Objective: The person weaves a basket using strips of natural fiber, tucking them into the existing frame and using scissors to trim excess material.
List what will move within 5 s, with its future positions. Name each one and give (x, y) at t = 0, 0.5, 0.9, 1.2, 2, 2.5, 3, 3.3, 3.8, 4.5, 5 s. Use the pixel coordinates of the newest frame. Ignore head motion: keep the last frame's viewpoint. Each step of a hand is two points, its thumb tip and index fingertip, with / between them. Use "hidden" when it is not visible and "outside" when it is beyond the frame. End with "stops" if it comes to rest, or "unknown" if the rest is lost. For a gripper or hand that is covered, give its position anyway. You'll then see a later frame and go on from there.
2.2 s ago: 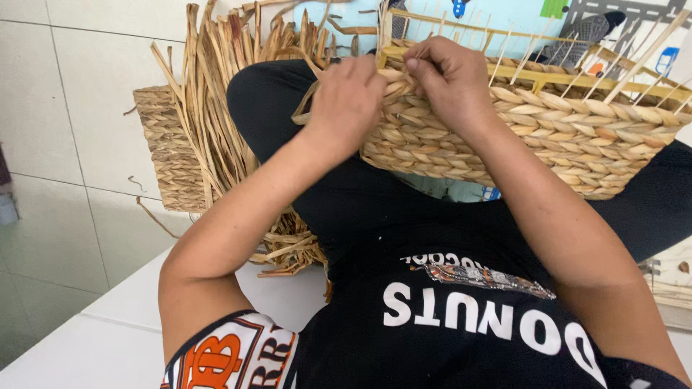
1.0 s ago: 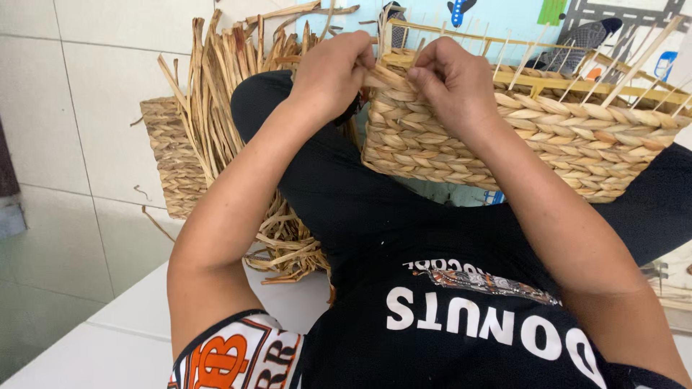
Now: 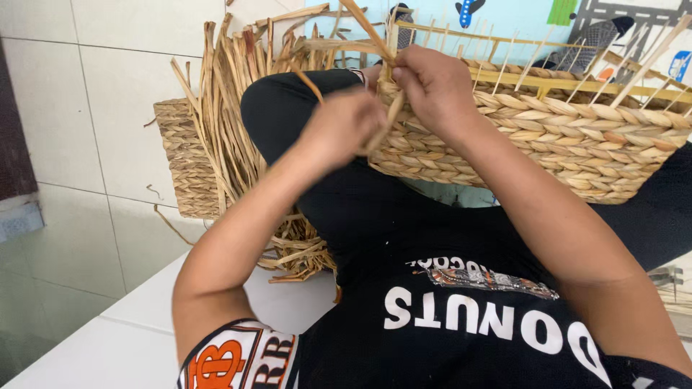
woven fiber basket: (530, 122) (527, 116) (532, 118) (533, 118) (530, 114) (525, 117) (521, 116) (524, 119) (528, 119) (478, 111) (480, 124)
wide orange-tipped fiber strip: (365, 27) (390, 49) (396, 36) (373, 44) (463, 71) (327, 71) (325, 59) (324, 51) (322, 36) (492, 26) (432, 74)
thin tan fiber strip: (385, 121) (309, 90) (360, 113) (363, 117) (362, 109) (344, 118) (377, 90) (371, 75) (416, 96) (488, 129) (508, 183)
left hand: (378, 119)/(374, 103) (381, 78)/(377, 59) (374, 73)/(377, 55) (370, 69)/(369, 59) (360, 68)/(361, 55) (282, 44)/(270, 39) (363, 91)/(359, 65) (362, 68)/(358, 65) (352, 93)/(350, 74) (429, 125)/(425, 95) (399, 56)/(385, 46)
right hand: (393, 69)/(396, 69) (393, 89)/(397, 70) (386, 78)/(390, 68) (382, 87)/(387, 80) (401, 76)/(402, 73) (400, 81)/(403, 69) (406, 85)/(389, 66) (402, 66)/(390, 48) (374, 73)/(373, 66) (555, 81)/(566, 79) (549, 129)/(562, 120)

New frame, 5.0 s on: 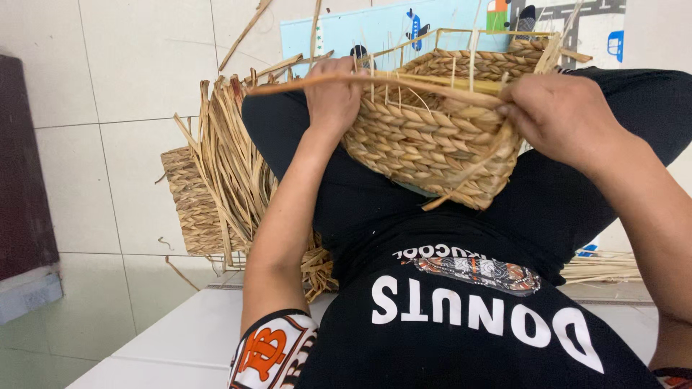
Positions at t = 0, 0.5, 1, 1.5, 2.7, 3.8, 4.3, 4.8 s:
woven fiber basket: (443, 119) (450, 98) (457, 92) (430, 86) (432, 90) (439, 95) (424, 94) (425, 96)
wide orange-tipped fiber strip: (389, 81) (423, 64) (430, 79) (499, 86) (406, 125) (431, 78) (462, 60) (419, 50)
thin tan fiber strip: (476, 168) (519, 156) (521, 153) (495, 147) (490, 152) (440, 109) (462, 117) (460, 116)
left hand: (365, 72)/(353, 66) (388, 97)/(367, 74) (398, 101)/(383, 70) (498, 86)/(503, 64) (489, 130)/(481, 120) (436, 69)/(427, 62) (469, 91)/(466, 98) (456, 93)/(454, 87)
right hand: (502, 112)/(511, 103) (531, 94)/(540, 92) (534, 96)/(540, 94) (519, 96)/(522, 90) (505, 70)/(508, 75) (481, 94)/(487, 88) (490, 94)/(496, 88) (482, 100)/(476, 89)

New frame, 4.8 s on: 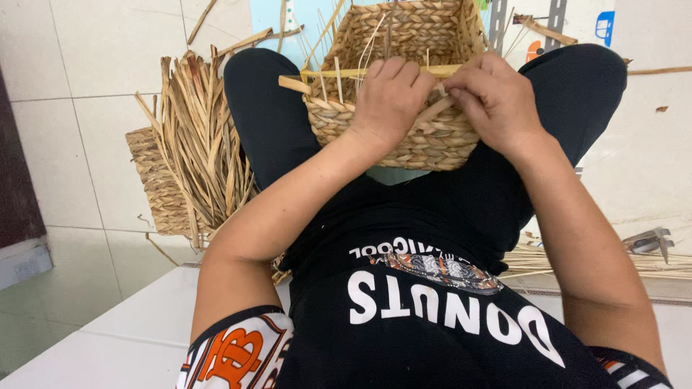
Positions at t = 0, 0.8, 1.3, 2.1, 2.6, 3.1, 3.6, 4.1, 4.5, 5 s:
woven fiber basket: (395, 89) (397, 87) (408, 85) (406, 85) (414, 87) (412, 86) (409, 87) (405, 87) (406, 88) (410, 89)
wide orange-tipped fiber strip: (388, 38) (314, 101) (340, 37) (466, 156) (457, 144) (462, 124) (452, 94) (445, 92) (444, 92) (428, 100)
thin tan fiber strip: (430, 112) hidden hidden (384, 181) (392, 168) stops
left hand: (427, 87)/(425, 81) (412, 84)/(414, 75) (416, 92)/(414, 84) (438, 88)/(439, 80) (429, 57)/(443, 44) (429, 71)/(436, 70) (373, 28)/(379, 0) (414, 82)/(423, 79) (416, 75)/(422, 85) (423, 47)/(432, 48)
right hand: (454, 95)/(449, 83) (455, 74)/(462, 76) (436, 88)/(446, 82) (446, 100)/(459, 84) (453, 94)/(455, 88) (448, 99)/(451, 87) (473, 87)/(490, 69) (444, 93)/(469, 52) (469, 82)/(476, 68) (448, 108)/(450, 94)

